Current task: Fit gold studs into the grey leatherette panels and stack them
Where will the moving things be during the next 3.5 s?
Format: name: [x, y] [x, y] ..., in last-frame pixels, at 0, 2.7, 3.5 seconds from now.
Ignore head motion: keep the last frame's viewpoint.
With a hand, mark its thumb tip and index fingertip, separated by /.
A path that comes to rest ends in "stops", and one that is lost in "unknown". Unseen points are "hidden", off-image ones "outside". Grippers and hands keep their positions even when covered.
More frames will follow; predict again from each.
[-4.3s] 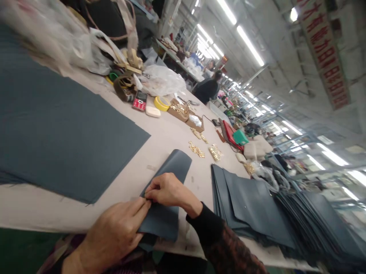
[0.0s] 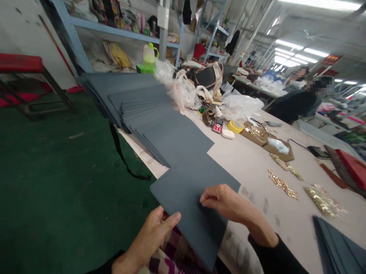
grey leatherette panel: [193, 199] hidden [252, 222]
right hand: [204, 199]/[201, 203] [295, 193]/[289, 191] [237, 216]/[233, 221]

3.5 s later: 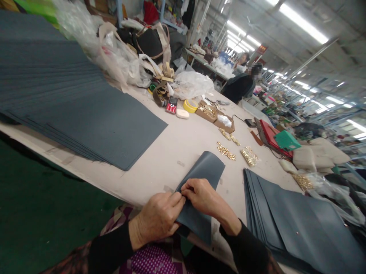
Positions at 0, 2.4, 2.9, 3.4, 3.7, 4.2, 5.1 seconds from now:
grey leatherette panel: [200, 190] [280, 207] [294, 215] [285, 212] stops
handful of gold studs: hidden hidden hidden [173, 203] [177, 204] [164, 206] hidden
right hand: [186, 191]/[183, 196] [308, 219]/[310, 219] [290, 242]/[273, 210] [291, 240]/[273, 216] [251, 217]/[245, 204] [170, 212]/[162, 206] [181, 203]/[178, 198]

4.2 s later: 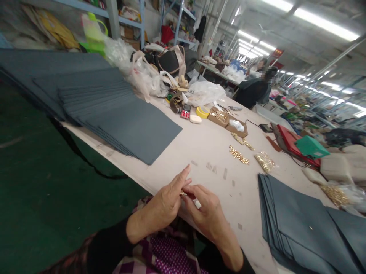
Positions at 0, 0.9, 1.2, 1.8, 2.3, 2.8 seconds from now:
grey leatherette panel: [146, 131] [146, 131] [146, 131] [146, 131] [140, 128] [150, 178]
left hand: [177, 195]/[189, 169] [195, 194]/[198, 190] [190, 194]/[195, 193] [184, 190]/[187, 191] [130, 180]/[134, 178] [147, 197]/[147, 201]
right hand: [187, 198]/[180, 193] [196, 193]/[193, 190] [194, 193]/[191, 190] [187, 189]/[184, 191] [149, 151]/[144, 154] [172, 190]/[168, 193]

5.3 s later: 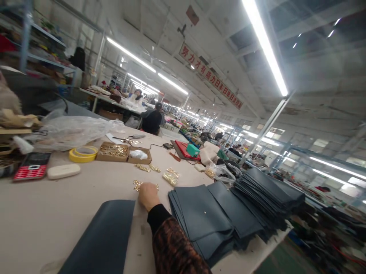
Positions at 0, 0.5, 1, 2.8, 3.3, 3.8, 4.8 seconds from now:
grey leatherette panel: hidden outside outside [208, 220] stops
right hand: [146, 192]/[144, 192] outside outside [206, 214]/[205, 209] outside outside unknown

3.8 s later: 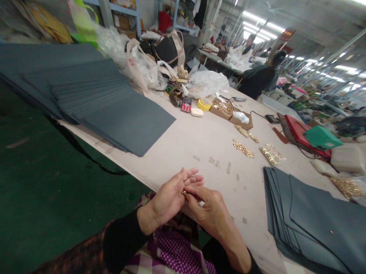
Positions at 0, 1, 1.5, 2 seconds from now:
grey leatherette panel: [136, 124] [136, 124] [138, 147] [146, 170]
left hand: [183, 169]/[198, 172] [149, 163]/[149, 151] [125, 178]/[132, 183] [141, 182]/[142, 184]
right hand: [189, 196]/[180, 193] [158, 161]/[152, 161] [165, 164]/[158, 170] [157, 169]/[160, 171]

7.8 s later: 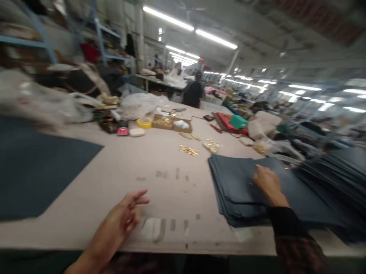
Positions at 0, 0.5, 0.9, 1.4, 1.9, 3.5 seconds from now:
grey leatherette panel: [254, 181] [187, 181] stops
grey leatherette panel: [40, 171] [40, 171] [40, 171] [38, 172] [112, 213] [136, 207]
right hand: [253, 175]/[252, 168] [129, 223]/[119, 224] [105, 227]/[95, 232] [94, 224]/[102, 228] [106, 207]/[117, 205] [117, 209]/[128, 200]

